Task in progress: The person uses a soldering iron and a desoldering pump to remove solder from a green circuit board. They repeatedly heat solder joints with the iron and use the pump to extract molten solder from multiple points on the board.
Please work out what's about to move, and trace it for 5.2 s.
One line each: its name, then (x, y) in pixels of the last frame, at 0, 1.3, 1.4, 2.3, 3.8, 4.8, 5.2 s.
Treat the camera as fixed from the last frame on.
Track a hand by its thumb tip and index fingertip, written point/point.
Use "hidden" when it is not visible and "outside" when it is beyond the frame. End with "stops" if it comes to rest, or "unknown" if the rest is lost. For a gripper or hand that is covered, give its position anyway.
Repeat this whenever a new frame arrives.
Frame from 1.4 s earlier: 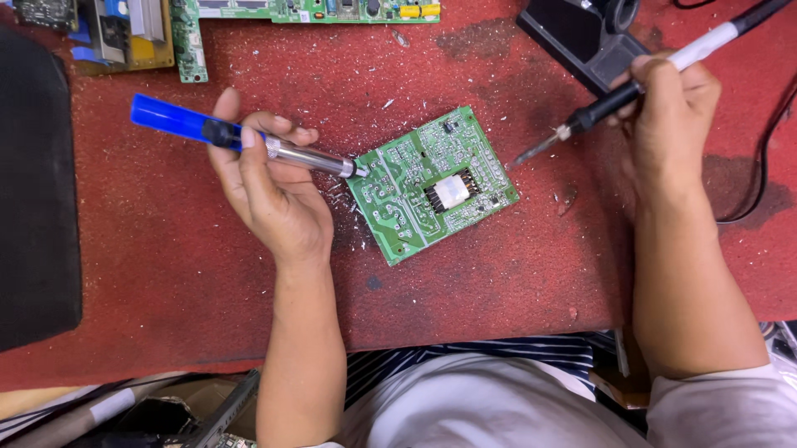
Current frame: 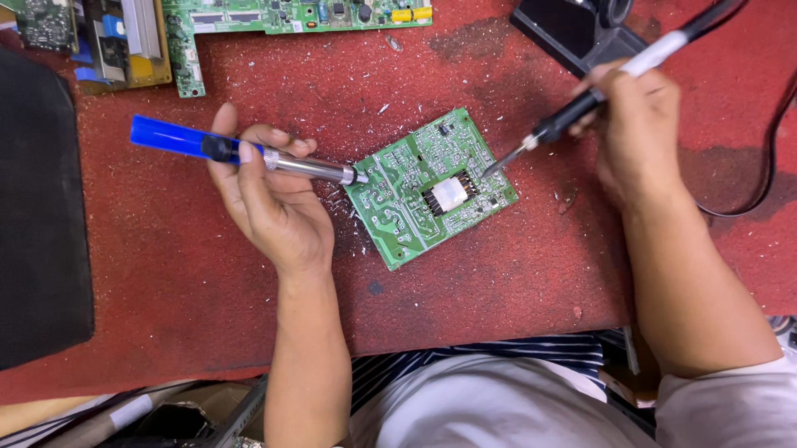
blue and silver desoldering pump: (247, 153) (253, 152) (255, 153) (371, 122) (403, 127) (410, 131) (436, 131)
black and white soldering iron: (600, 92) (609, 85) (613, 86) (640, 151) (611, 173) (615, 161) (647, 152)
left hand: (245, 151)/(226, 114) (252, 151)/(233, 113) (255, 152)/(233, 113) (385, 117)/(369, 96) (421, 127)/(408, 101) (433, 133)/(422, 107) (466, 140)/(454, 106)
right hand: (600, 82)/(589, 81) (617, 61)/(599, 78) (622, 62)/(612, 71) (665, 137)/(643, 143) (610, 153)/(599, 166) (618, 139)/(605, 158) (660, 129)/(636, 150)

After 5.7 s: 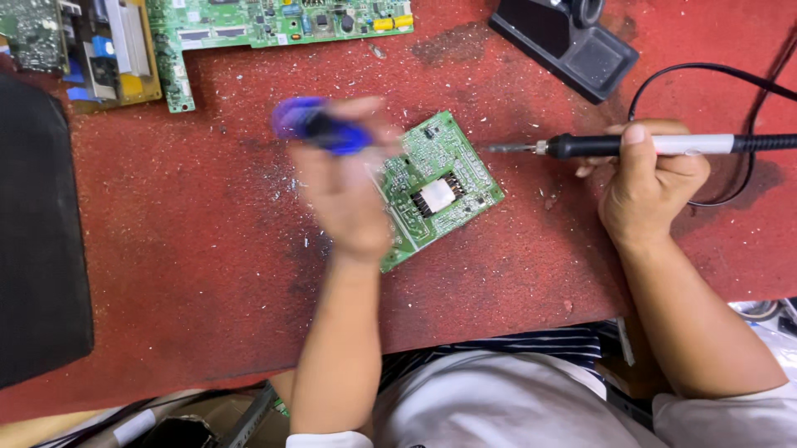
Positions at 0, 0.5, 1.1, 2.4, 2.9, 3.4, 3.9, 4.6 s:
blue and silver desoldering pump: (334, 134) (222, 148) (302, 125) (323, 143) (330, 125) (353, 125) (365, 127) (381, 135)
black and white soldering iron: (628, 146) (624, 136) (599, 149) (594, 162) (586, 163) (583, 163) (582, 164) (582, 157)
left hand: (363, 138)/(358, 110) (204, 133)/(163, 92) (301, 121)/(276, 84) (279, 121)/(287, 104) (325, 114)/(308, 88) (361, 116)/(345, 100) (378, 122)/(361, 105) (401, 129)/(381, 114)
right hand: (635, 126)/(621, 139) (634, 115)/(617, 127) (603, 135)/(588, 140) (594, 153)/(592, 148) (582, 151)/(580, 149) (580, 152)/(578, 151) (580, 151)/(578, 152) (580, 142)/(579, 152)

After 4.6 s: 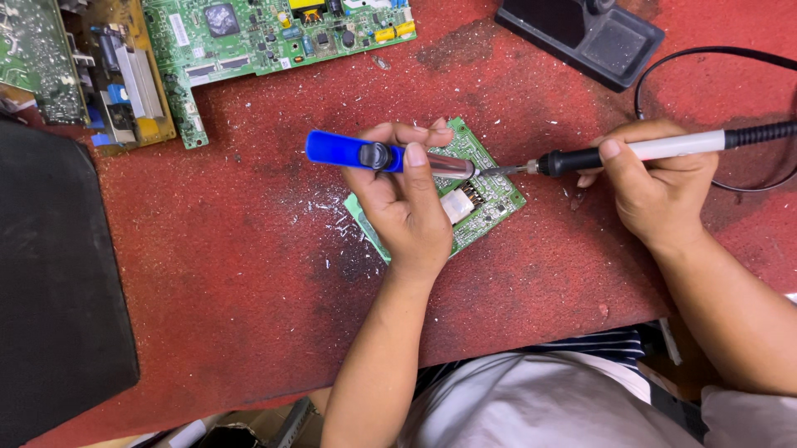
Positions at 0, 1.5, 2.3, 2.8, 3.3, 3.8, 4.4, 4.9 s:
blue and silver desoldering pump: (394, 159) (407, 161) (412, 162) (457, 160) (250, 210) (221, 199) (293, 164) (391, 230)
black and white soldering iron: (610, 154) (626, 151) (619, 156) (645, 142) (645, 143) (660, 127) (618, 161) (657, 129)
left hand: (413, 151)/(391, 138) (429, 157)/(409, 141) (434, 158)/(411, 144) (487, 167)/(471, 135) (180, 277)/(272, 202) (182, 186)/(104, 177) (285, 138)/(267, 98) (470, 271)/(423, 141)
right hand: (606, 138)/(606, 148) (618, 132)/(610, 150) (613, 140)/(616, 147) (643, 119)/(632, 140) (642, 119)/(634, 136) (670, 105)/(663, 118) (613, 140)/(606, 158) (665, 103)/(653, 120)

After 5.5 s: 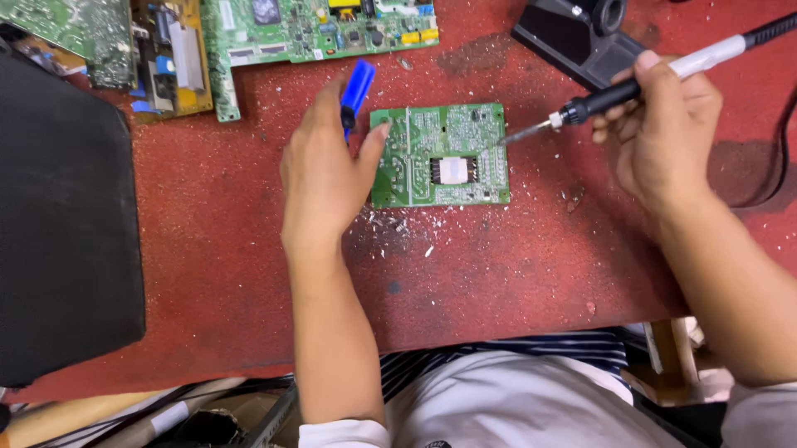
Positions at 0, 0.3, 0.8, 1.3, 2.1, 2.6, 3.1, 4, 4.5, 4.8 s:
blue and silver desoldering pump: (347, 117) (359, 131) (325, 135) (276, 111) (360, 107) (351, 106) stops
black and white soldering iron: (638, 86) (580, 105) (546, 76) (591, 99) (592, 103) (607, 99) (589, 110) (598, 106) (610, 98) (593, 108)
left hand: (382, 127)/(340, 77) (365, 134)/(358, 128) (340, 135)/(326, 145) (276, 99)/(241, 62) (378, 103)/(339, 60) (371, 101)/(331, 62) (371, 103)/(333, 63) stops
right hand: (644, 57)/(619, 83) (591, 93)/(568, 92) (551, 62)/(529, 64) (596, 78)/(579, 93) (595, 83)/(583, 96) (613, 79)/(603, 89) (589, 94)/(583, 104) (601, 88)/(592, 97) (618, 80)/(612, 87) (598, 89)/(591, 101)

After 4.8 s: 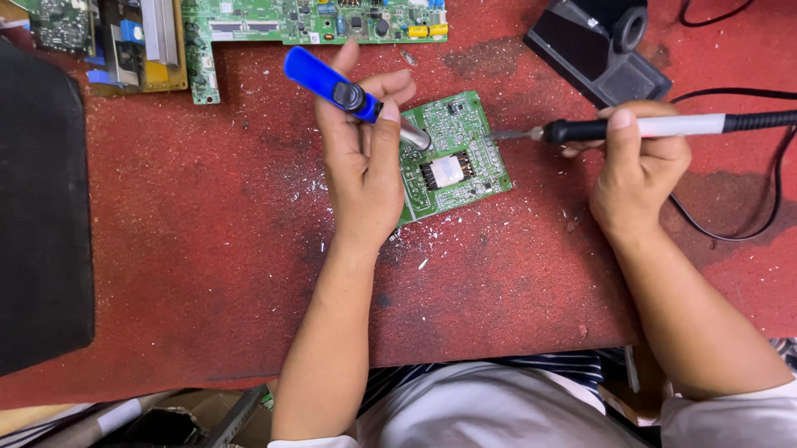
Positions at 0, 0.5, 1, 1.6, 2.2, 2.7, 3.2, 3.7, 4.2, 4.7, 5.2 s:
black and white soldering iron: (615, 129) (601, 147) (581, 165) (577, 182) (589, 173) (592, 151) (605, 145) (622, 130) (617, 135) (620, 143) (609, 144)
right hand: (625, 110)/(613, 122) (608, 129)/(596, 136) (574, 155)/(579, 151) (571, 173)/(575, 170) (585, 163)/(592, 160) (593, 139)/(596, 142) (612, 127)/(601, 135) (628, 110)/(619, 123) (624, 117)/(612, 125) (630, 125)/(620, 134) (617, 130)/(611, 134)

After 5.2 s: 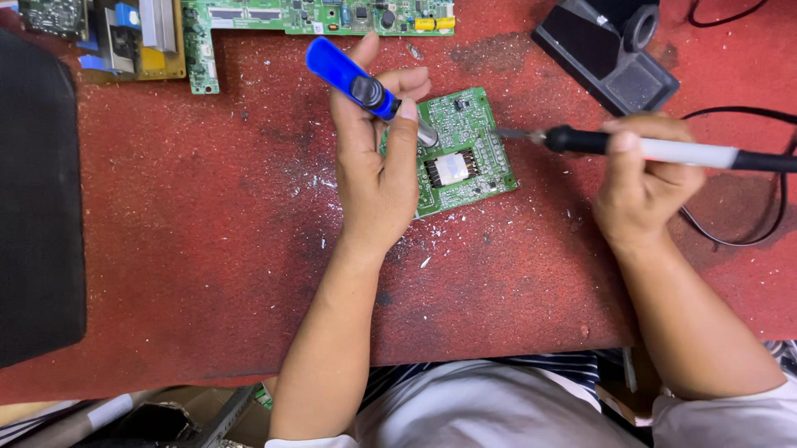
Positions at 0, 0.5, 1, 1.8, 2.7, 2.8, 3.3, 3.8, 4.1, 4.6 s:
black and white soldering iron: (618, 144) (598, 150) (600, 150) (622, 155) (630, 173) (631, 166) (618, 154) (606, 158) (616, 158) (612, 164)
right hand: (626, 130)/(620, 134) (602, 137)/(597, 140) (605, 138)/(599, 137) (631, 140)/(624, 141) (640, 154)/(630, 158) (645, 148)/(635, 155) (624, 139)/(619, 144) (609, 144)/(602, 147) (623, 143)/(614, 146) (616, 149)/(610, 150)

